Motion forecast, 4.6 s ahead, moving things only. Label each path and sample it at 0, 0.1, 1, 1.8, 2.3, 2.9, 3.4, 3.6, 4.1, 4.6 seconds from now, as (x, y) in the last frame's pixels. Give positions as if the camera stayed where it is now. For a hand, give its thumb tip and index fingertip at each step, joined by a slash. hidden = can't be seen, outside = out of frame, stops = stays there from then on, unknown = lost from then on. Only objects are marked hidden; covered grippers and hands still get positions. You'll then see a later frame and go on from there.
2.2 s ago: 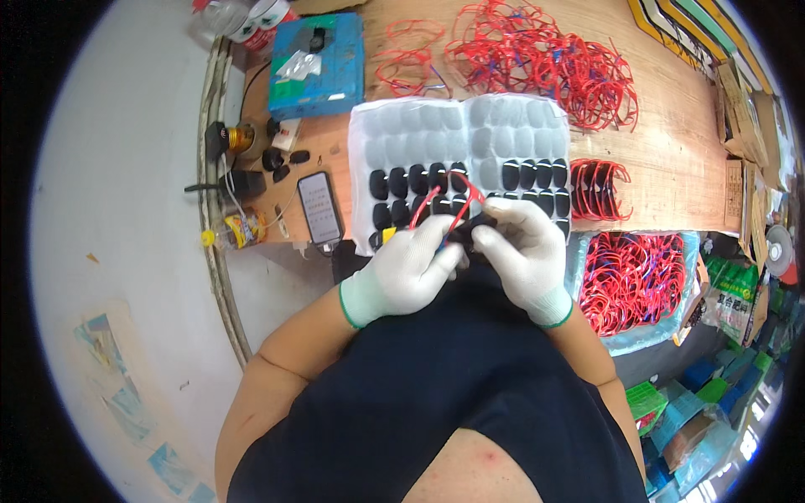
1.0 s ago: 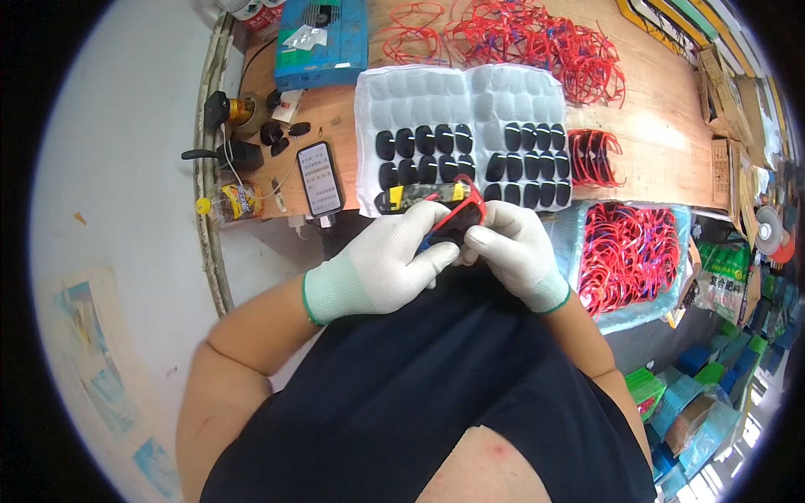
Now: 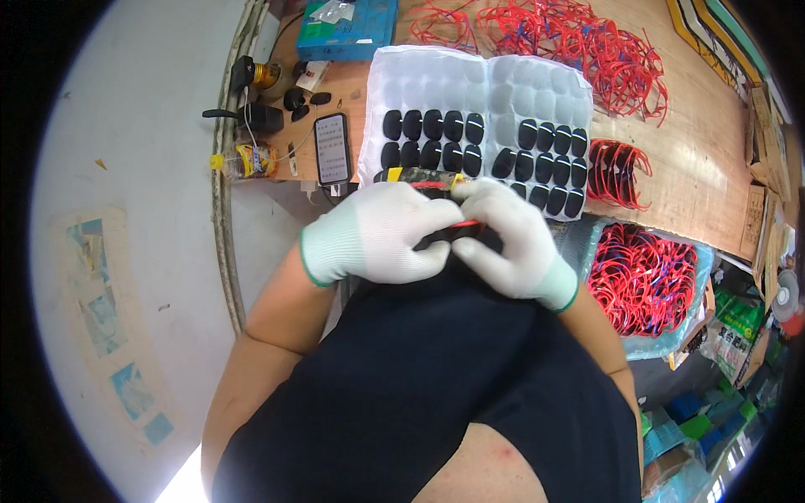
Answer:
red sunglasses frame: (450, 221) (439, 235) (575, 205) (500, 189) (438, 194) (429, 193) (551, 157) (639, 164) (628, 185) (639, 176)
red sunglasses frame: hidden hidden hidden hidden hidden hidden hidden hidden (453, 5) (409, 49)
dark sunglass lens: (465, 231) (452, 248) (560, 231) hidden hidden hidden hidden hidden hidden hidden
dark sunglass lens: (474, 127) (474, 127) (506, 136) (490, 193) (434, 202) (416, 188) (540, 161) hidden hidden hidden
left hand: (437, 246)/(452, 229) (419, 263)/(432, 247) (501, 138)/(494, 130) (473, 172)/(484, 177) (419, 185)/(430, 191) (408, 205)/(420, 203) (523, 178)/(532, 165) outside outside/(428, 1) (375, 75)/(373, 76)
right hand: (460, 250)/(464, 224) (445, 264)/(453, 241) (547, 232)/(562, 196) (508, 207)/(496, 214) (438, 226)/(443, 213) (412, 220)/(420, 219) (554, 188)/(539, 189) (625, 172)/(622, 171) (627, 178)/(625, 181) (570, 149)/(582, 155)

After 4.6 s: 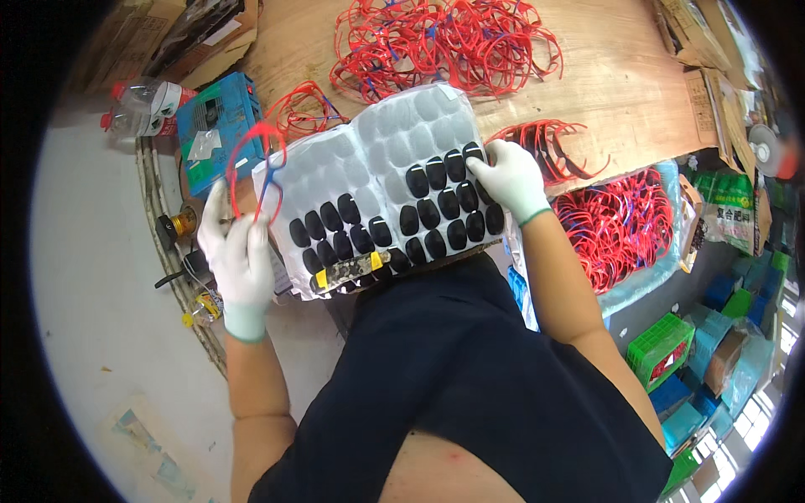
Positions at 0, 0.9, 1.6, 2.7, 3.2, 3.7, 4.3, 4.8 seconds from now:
red sunglasses frame: (267, 176) (259, 266) (373, 218) (266, 320) (305, 320) (340, 306) (382, 302) (349, 323)
dark sunglass lens: (474, 156) (474, 156) (474, 156) (478, 153) (428, 212) (342, 315) (384, 311) (345, 341)
left hand: (251, 224)/(253, 218) (255, 288)/(253, 269) (367, 254)/(371, 220) (275, 331)/(269, 309) (311, 330)/(310, 312) (350, 319)/(360, 299) (388, 316)/(402, 304) (351, 339)/(358, 339)
right hand: (473, 162)/(490, 158) (553, 161)/(558, 157) (567, 141)/(565, 136) (475, 157)/(480, 145) (373, 288)/(359, 275) (364, 296)/(347, 264) (408, 273)/(387, 286) (377, 308)/(365, 321)

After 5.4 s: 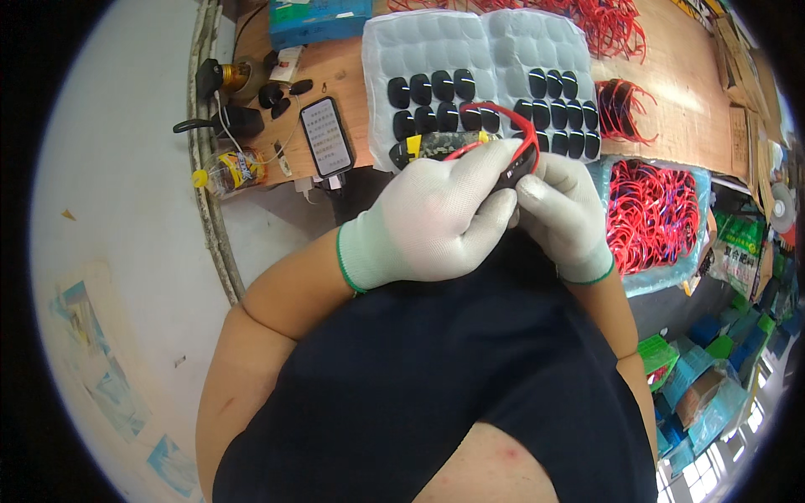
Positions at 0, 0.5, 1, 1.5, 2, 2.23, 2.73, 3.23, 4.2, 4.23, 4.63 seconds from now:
red sunglasses frame: (503, 161) (540, 151) (605, 96) (587, 128) (500, 158) (492, 159) (499, 156) (494, 143) (490, 144) (496, 144) (579, 141)
dark sunglass lens: (517, 170) (611, 143) (662, 103) hidden hidden hidden hidden hidden hidden hidden hidden
dark sunglass lens: (464, 84) (456, 82) (449, 80) (526, 113) (489, 159) (480, 164) (486, 162) (483, 150) (484, 138) (491, 137) (587, 132)
left hand: (504, 197)/(526, 146) (496, 66)/(499, 73) (460, 89)/(432, 78) (509, 94)/(500, 100) (464, 131)/(488, 139) (455, 138)/(479, 146) (460, 130)/(479, 141) (460, 139)/(472, 149) (466, 146)/(477, 146) (471, 147)/(480, 149) (576, 142)/(576, 136)
right hand: (518, 180)/(508, 203) (573, 183)/(577, 163) (598, 150)/(600, 75) (578, 155)/(569, 119) (503, 185)/(484, 180) (501, 183)/(478, 182) (496, 183)/(494, 173) (497, 176)/(489, 172) (493, 168)/(498, 163) (495, 168)/(505, 168) (579, 166)/(588, 164)

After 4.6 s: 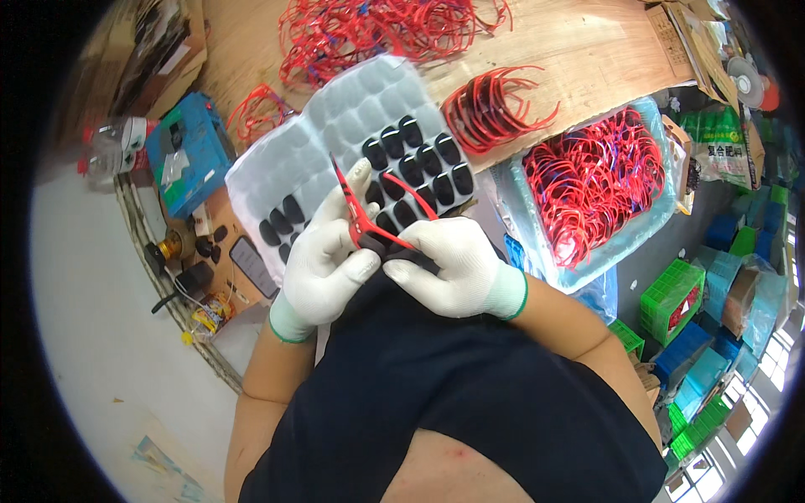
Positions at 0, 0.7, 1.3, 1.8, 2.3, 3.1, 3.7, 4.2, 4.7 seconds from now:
red sunglasses frame: (392, 236) (518, 107) (520, 96) stops
red sunglasses frame: hidden (282, 96) (178, 99) (304, 276) (323, 310) (369, 268) (351, 313) (344, 290) (313, 302)
dark sunglass lens: (410, 132) (410, 132) (410, 132) (419, 134) (404, 215) (388, 276) (358, 322) (344, 304) (314, 314)
left hand: (374, 256)/(383, 238) (287, 82)/(285, 90) (180, 116)/(201, 125) (304, 326)/(303, 328) (315, 337)/(319, 347) (383, 284)/(390, 265) (358, 340)/(371, 331) (345, 323)/(353, 319) (313, 323)/(323, 318)
right hand: (395, 267)/(407, 256) (509, 101)/(509, 98) (422, 141)/(423, 129) (426, 138)/(425, 119) (408, 216)/(401, 190) (399, 267)/(385, 238) (372, 293)/(367, 303) (368, 270)/(352, 276) (337, 303)/(333, 304)

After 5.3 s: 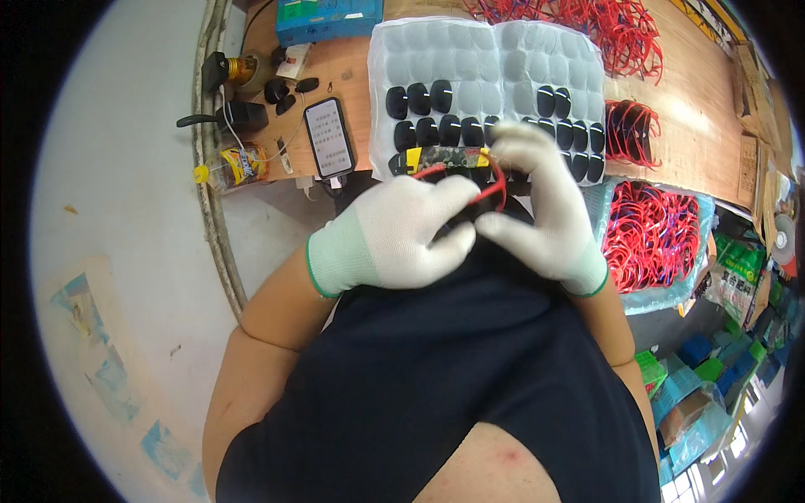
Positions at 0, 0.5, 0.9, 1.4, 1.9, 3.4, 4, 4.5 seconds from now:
red sunglasses frame: (470, 197) (557, 123) (527, 152) (504, 187) (492, 192) (486, 188) (487, 175) (491, 180)
dark sunglass lens: (484, 209) (552, 162) hidden hidden hidden hidden hidden hidden
dark sunglass lens: (396, 102) (382, 107) (489, 136) (494, 191) (477, 192) (476, 184) (476, 173) (478, 183)
left hand: (460, 235)/(475, 199) (387, 105)/(367, 109) (466, 136)/(465, 123) (467, 163)/(486, 172) (458, 164)/(474, 173) (455, 198)/(447, 201) (454, 165)/(457, 187) (456, 186)/(479, 194)
right hand: (487, 212)/(498, 165) (561, 191)/(549, 111) (526, 187)/(521, 152) (508, 215)/(487, 209) (486, 217)/(480, 204) (480, 233)/(473, 211) (471, 197)/(476, 201) (470, 211)/(484, 208)

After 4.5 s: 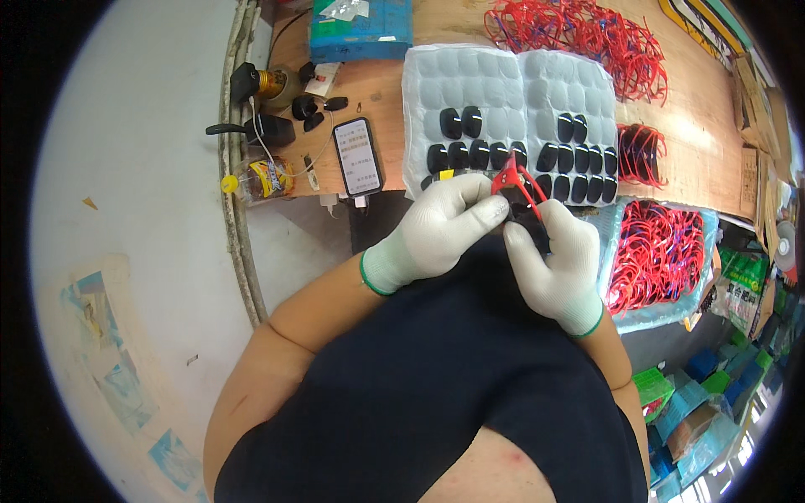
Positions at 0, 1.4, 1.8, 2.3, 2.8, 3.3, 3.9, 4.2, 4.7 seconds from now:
red sunglasses frame: (528, 201) (651, 166) (662, 164) (671, 162) (671, 162) (671, 162) (662, 170) (658, 164) (660, 159)
red sunglasses frame: hidden outside outside (436, 28) (471, 172) (520, 201) (575, 184) (589, 186) (596, 197)
red sunglasses frame: hidden (461, 16) (480, 74) (507, 111) stops
dark sunglass lens: (580, 128) (580, 128) (580, 128) (580, 128) (586, 147) (544, 206) (583, 193) (596, 194) (604, 204)
left hand: (498, 206)/(515, 214) outside (470, 20)/(477, 8) (455, 80)/(421, 14) (457, 185)/(475, 171) (519, 220)/(520, 209) (580, 197)/(574, 200) (595, 206)/(589, 206) (601, 218)/(597, 216)
right hand: (510, 228)/(522, 226) (647, 159)/(644, 160) (661, 149)/(665, 147) (574, 140)/(581, 126) (583, 156)/(587, 149) (548, 215)/(550, 192) (656, 170)/(658, 167) (652, 156)/(651, 159) (656, 153)/(655, 149)

